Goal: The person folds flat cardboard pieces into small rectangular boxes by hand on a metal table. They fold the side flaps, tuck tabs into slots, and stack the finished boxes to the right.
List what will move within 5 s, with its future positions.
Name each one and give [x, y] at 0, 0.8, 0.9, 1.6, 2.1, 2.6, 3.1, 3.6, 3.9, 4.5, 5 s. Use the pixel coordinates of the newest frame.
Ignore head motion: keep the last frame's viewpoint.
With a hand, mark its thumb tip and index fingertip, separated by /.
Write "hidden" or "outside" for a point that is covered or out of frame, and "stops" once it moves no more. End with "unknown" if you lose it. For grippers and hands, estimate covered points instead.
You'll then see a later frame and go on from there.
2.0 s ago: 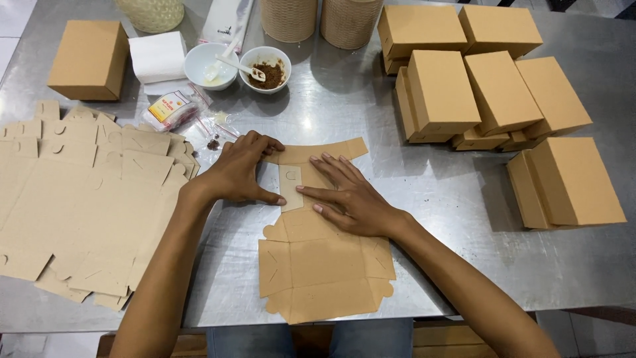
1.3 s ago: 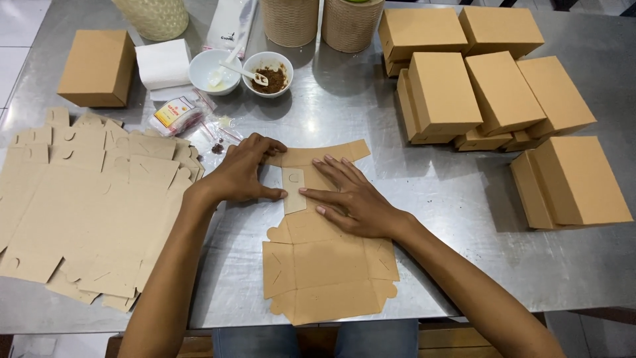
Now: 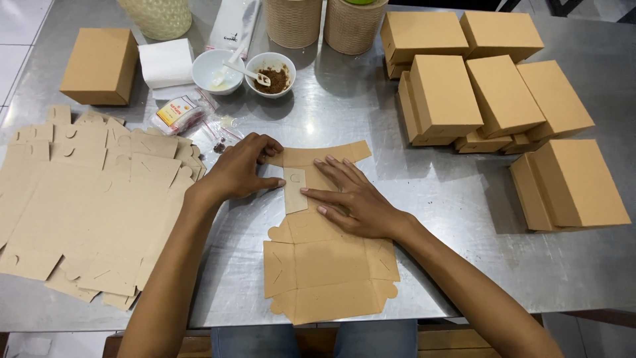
left hand: [278, 186]/[280, 151] [282, 207]/[283, 150] [281, 207]/[283, 150] [280, 181]/[279, 146] [282, 206]/[283, 151] [281, 177]/[283, 150] [281, 198]/[286, 154] [287, 215]/[292, 160] [286, 203]/[290, 161] [280, 193]/[284, 170] [288, 168]/[285, 154]
right hand: [320, 208]/[302, 193] [320, 207]/[302, 193] [320, 207]/[302, 192] [321, 207]/[302, 192] [321, 207]/[302, 193] [321, 207]/[302, 193] [323, 207]/[304, 191] [321, 207]/[303, 191] [322, 206]/[304, 190] [370, 187]/[338, 186] [367, 177]/[348, 174]

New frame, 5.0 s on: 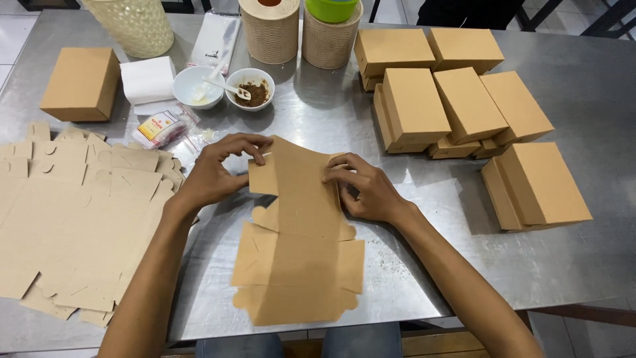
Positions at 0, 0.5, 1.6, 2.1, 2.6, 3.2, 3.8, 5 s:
flat die-cut cardboard box blank: [303, 234] [271, 202] [294, 181] [306, 163] [298, 164] [295, 159] [294, 164] [316, 176]
left hand: [267, 177]/[263, 164] [257, 162]/[243, 148] [257, 182]/[240, 183] [248, 185]/[248, 173] [245, 171]/[242, 159] [246, 157]/[246, 147] [242, 151]/[244, 140] [285, 200]/[272, 191]
right hand: [345, 184]/[327, 181] [327, 201]/[326, 187] [345, 165]/[355, 135] [355, 150]/[354, 175] [346, 176]/[344, 166] [340, 187]/[346, 197] [341, 186]/[340, 193] [350, 176]/[345, 179]

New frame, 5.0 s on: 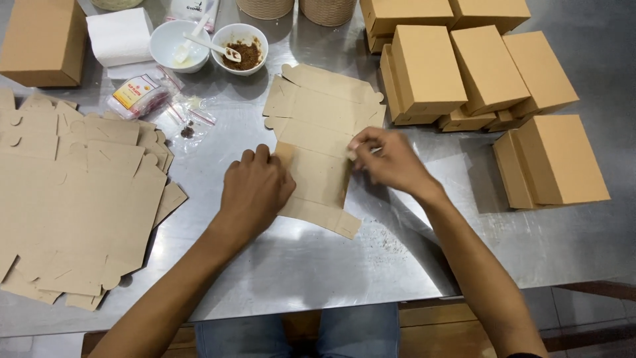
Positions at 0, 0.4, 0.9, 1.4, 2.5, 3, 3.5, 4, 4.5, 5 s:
flat die-cut cardboard box blank: [316, 149] [315, 157] [312, 159] [304, 165] [301, 170] stops
left hand: [282, 176]/[268, 165] [258, 187]/[247, 198] [325, 196]/[326, 163] [330, 202]/[331, 159] [333, 213]/[327, 165] stops
right hand: [354, 151]/[348, 153] [371, 149]/[374, 145] [370, 152]/[369, 143] [346, 161]/[339, 143] [332, 181]/[328, 131] [334, 161]/[329, 126] [333, 170]/[330, 125] [333, 177]/[330, 124] [334, 157]/[330, 123] [332, 173]/[329, 127]

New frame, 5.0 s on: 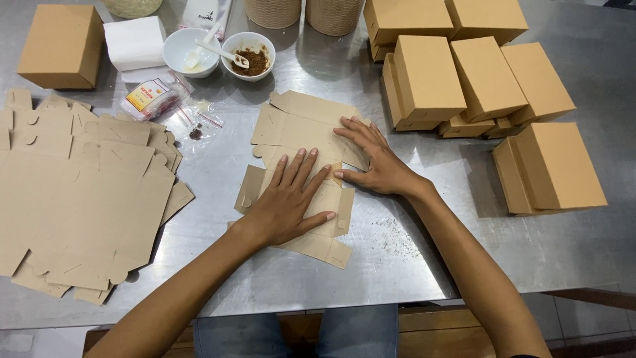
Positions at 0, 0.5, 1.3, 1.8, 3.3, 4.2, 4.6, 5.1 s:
left hand: [335, 215]/[329, 168] [335, 215]/[329, 168] [336, 216]/[325, 168] [335, 215]/[324, 167] [335, 215]/[326, 167] [335, 214]/[326, 169] [324, 183]/[304, 147] [294, 156]/[268, 124]

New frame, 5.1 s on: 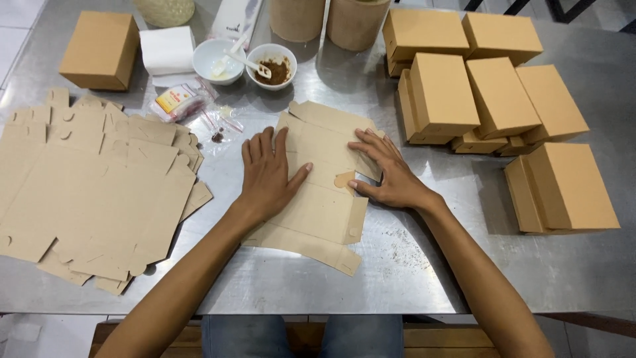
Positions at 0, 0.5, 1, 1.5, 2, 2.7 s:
flat die-cut cardboard box blank: [317, 185] [317, 183] [318, 182] [317, 181] [323, 186] [342, 211]
left hand: [310, 160]/[286, 129] [303, 163]/[277, 125] [297, 169]/[273, 128] [290, 166]/[280, 127] [297, 174]/[307, 145] [322, 204]/[324, 188]
right hand: [349, 183]/[347, 143] [352, 168]/[348, 143] [352, 169]/[348, 143] [347, 189]/[347, 144] [355, 167]/[350, 149] [343, 175]/[331, 168]

